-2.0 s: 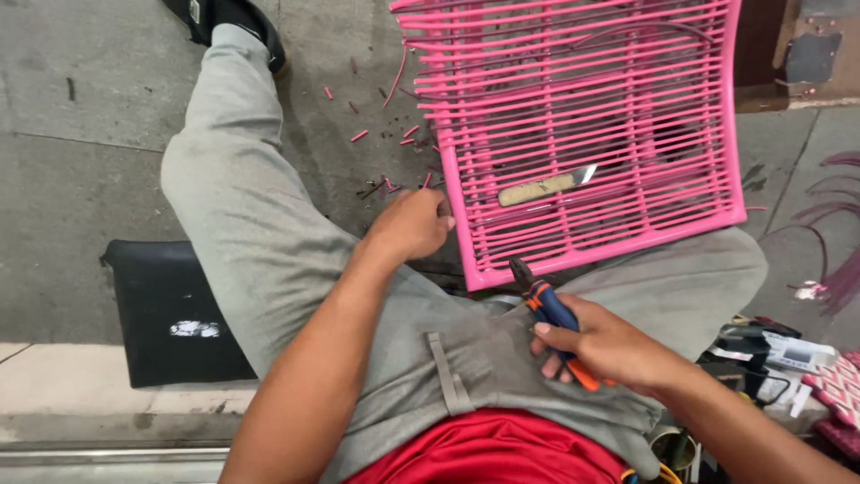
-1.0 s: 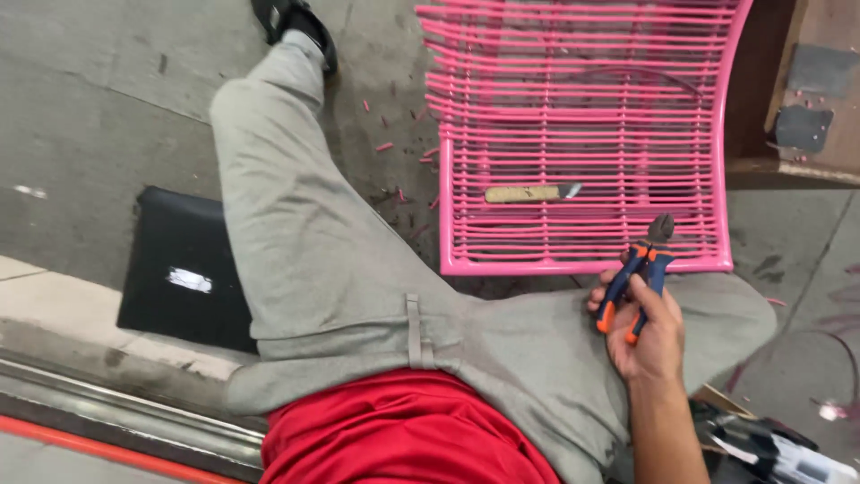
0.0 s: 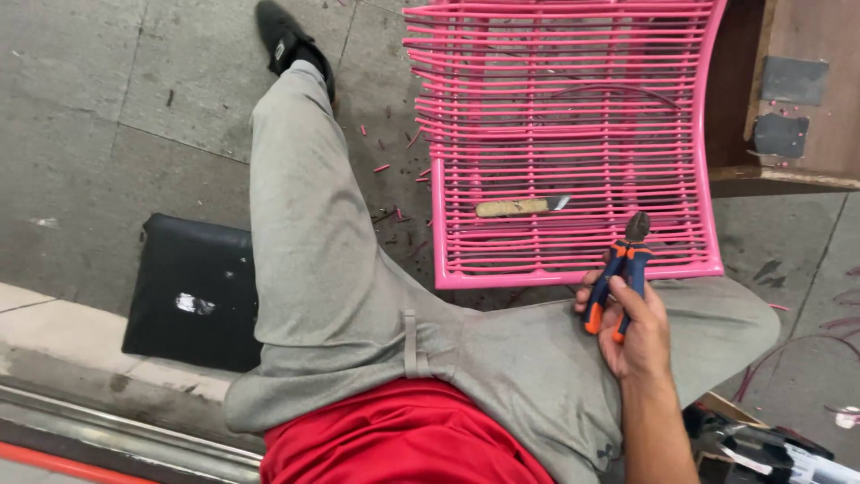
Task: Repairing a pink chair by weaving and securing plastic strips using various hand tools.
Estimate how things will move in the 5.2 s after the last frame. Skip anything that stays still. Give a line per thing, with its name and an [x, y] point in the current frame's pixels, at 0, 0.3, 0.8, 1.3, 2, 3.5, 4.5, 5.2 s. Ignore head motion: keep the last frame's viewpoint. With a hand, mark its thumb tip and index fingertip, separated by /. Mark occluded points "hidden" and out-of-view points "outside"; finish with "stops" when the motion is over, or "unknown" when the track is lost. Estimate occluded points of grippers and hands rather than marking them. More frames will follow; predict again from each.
blue and orange cutting pliers: [622, 269] [631, 269] [559, 179] [618, 171] [595, 183] stops
knife with tan handle: [523, 206] [523, 206] [523, 206] [523, 206] [523, 206] [492, 178] [432, 185] [422, 190]
pink woven chair: [567, 141] [567, 141] [565, 149] [543, 138] [533, 135] [529, 137] stops
left hand: [295, 120]/[297, 123] [311, 125]/[311, 129] [430, 160]/[425, 175] [414, 161]/[414, 180] [428, 162]/[394, 143] [393, 148]/[405, 164] [403, 146]/[402, 169] [403, 148]/[403, 172]
right hand: [618, 280]/[607, 259] [636, 273]/[614, 255] [539, 201]/[564, 171] [591, 194]/[638, 172] [498, 212]/[509, 175] [452, 185]/[464, 185] [426, 181]/[435, 154] [416, 190]/[419, 164]

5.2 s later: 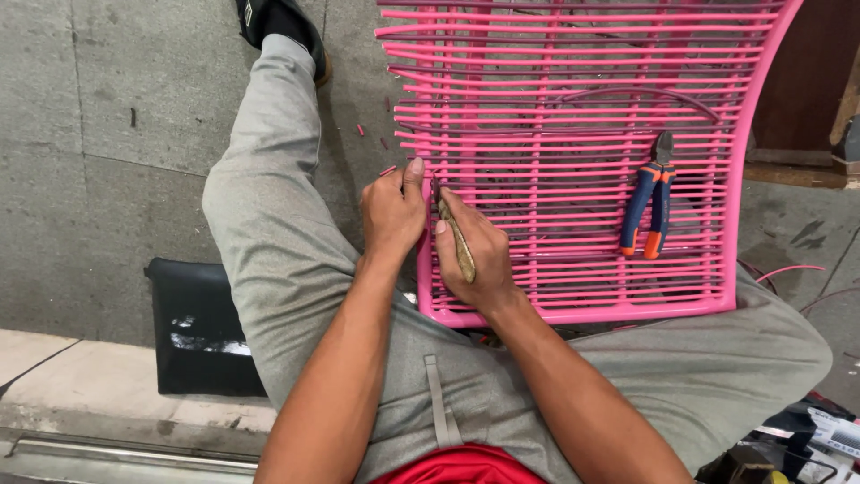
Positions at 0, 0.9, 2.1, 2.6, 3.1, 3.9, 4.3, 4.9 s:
knife with tan handle: [454, 231] [447, 229] [441, 214] [442, 223] [438, 222] [435, 222] [432, 220] [418, 204]
pink woven chair: [583, 155] [581, 146] [570, 140] [569, 138] [570, 144] [568, 144] [566, 143] [561, 135]
right hand: [444, 224]/[445, 191] [443, 222]/[446, 187] [445, 216]/[448, 184] [448, 224]/[449, 194] [442, 222]/[443, 190] [439, 220]/[440, 192] [437, 220]/[438, 190] [430, 214]/[431, 176]

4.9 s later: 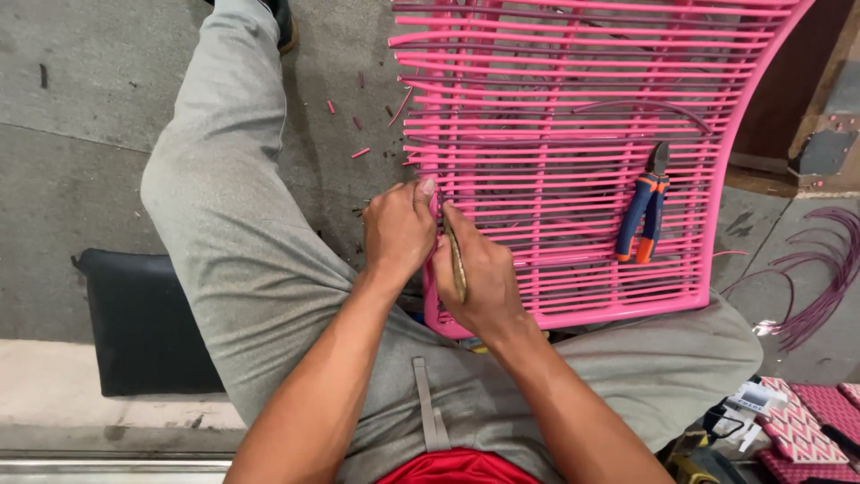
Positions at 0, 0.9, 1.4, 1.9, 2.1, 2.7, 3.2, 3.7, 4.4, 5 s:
knife with tan handle: [453, 250] [457, 235] [459, 239] [452, 246] [464, 241] [483, 257] [448, 225] [443, 219] [436, 207] [437, 212]
right hand: [444, 242]/[448, 202] [446, 231]/[444, 198] [449, 233]/[445, 201] [442, 241]/[443, 207] [448, 231]/[439, 211] [475, 258]/[479, 216] [457, 250]/[460, 205] [453, 254]/[460, 206] stops

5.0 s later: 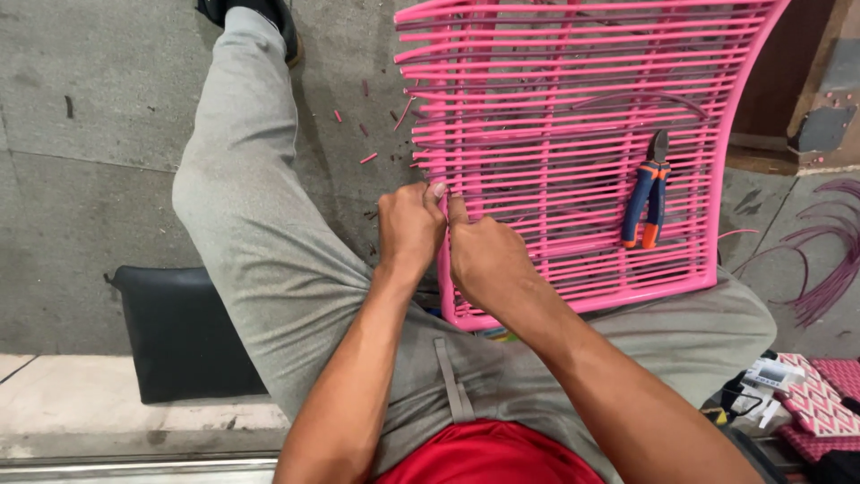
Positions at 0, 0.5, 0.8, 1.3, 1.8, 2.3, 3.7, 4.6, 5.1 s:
knife with tan handle: [447, 204] [458, 214] [465, 221] [477, 232] [547, 288] [535, 267] [527, 235] stops
pink woven chair: [580, 155] [580, 157] [581, 156] [587, 164] [604, 170] [615, 176] [579, 171] [580, 170] [610, 189]
left hand: [437, 183]/[434, 200] [437, 183]/[432, 199] [437, 181]/[432, 197] [426, 195]/[430, 194] [454, 184]/[429, 179] [426, 199]/[416, 178] [429, 179]/[422, 174] [406, 190]/[410, 169] [505, 249]/[511, 236]
right hand: [463, 246]/[464, 197] [460, 236]/[461, 202] [456, 231]/[459, 198] [494, 280]/[491, 213] [549, 301]/[545, 278] [542, 278]/[538, 254] [564, 278]/[590, 248] [600, 408]/[609, 395] unknown

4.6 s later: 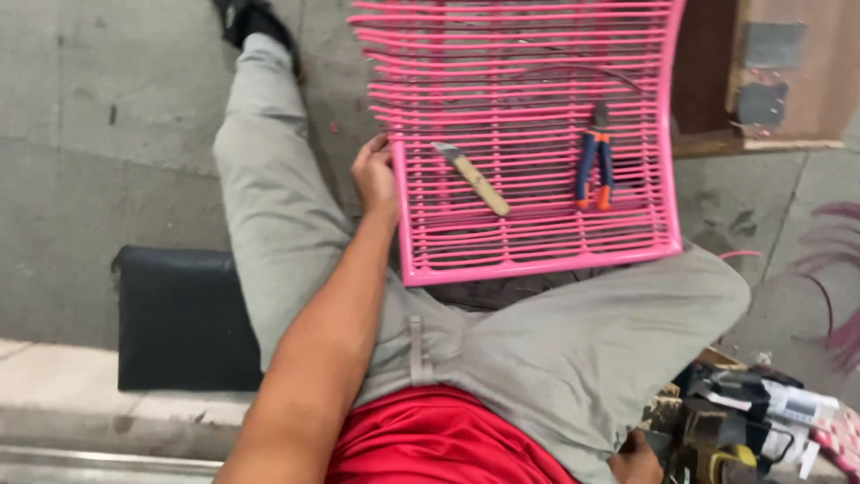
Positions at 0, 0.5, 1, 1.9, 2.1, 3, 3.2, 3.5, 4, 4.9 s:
small metal-handled hammer: hidden hidden hidden [420, 105] [415, 122] [418, 127] [443, 110] [477, 161] [479, 211] [505, 210]
pink woven chair: [529, 129] [530, 110] [530, 100] [522, 88] [519, 84] [521, 82] [525, 91] [513, 89] [523, 94] [538, 101]
left hand: [381, 152]/[385, 135] [449, 178]/[453, 164] [393, 134]/[398, 128] [380, 126]/[389, 133] [379, 125]/[388, 132] [378, 123]/[389, 131] [381, 128]/[388, 133] [394, 121]/[386, 119] [400, 118]/[381, 122] [409, 132]/[376, 105]

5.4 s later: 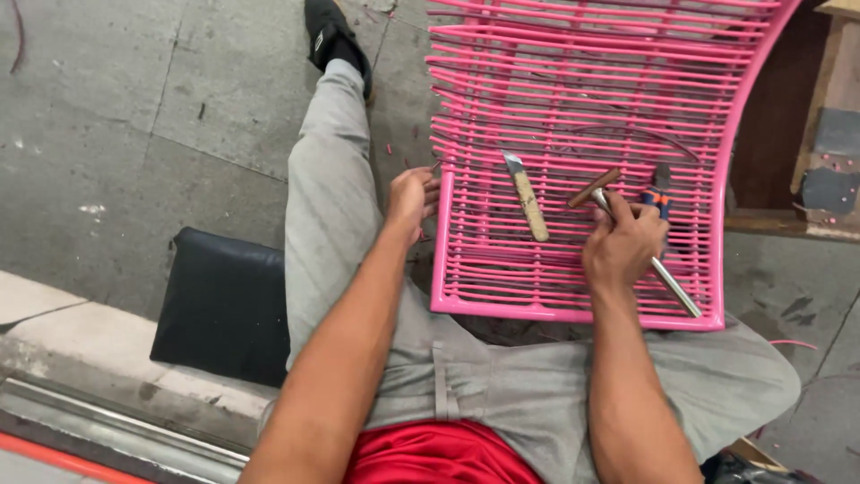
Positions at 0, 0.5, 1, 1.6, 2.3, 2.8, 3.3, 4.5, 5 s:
knife with tan handle: [525, 196] [525, 196] [522, 193] [529, 205] [534, 193] [525, 213] [497, 249] stops
pink woven chair: [585, 164] [572, 164] [550, 160] [550, 160] [571, 174] stops
left hand: [428, 175]/[432, 167] [447, 179]/[444, 172] [423, 143]/[458, 171] [419, 146]/[447, 166] [435, 156]/[438, 179] [424, 152]/[437, 176] [467, 168]/[481, 173] [482, 192]/[491, 163] [478, 197]/[479, 167]
right hand: [600, 211]/[607, 196] [598, 215]/[615, 195] [517, 205]/[525, 190] [519, 208]/[531, 195] [537, 202]/[538, 196] [529, 216]/[524, 212] [517, 231]/[485, 249] [521, 242]/[484, 270] [523, 242]/[481, 267]

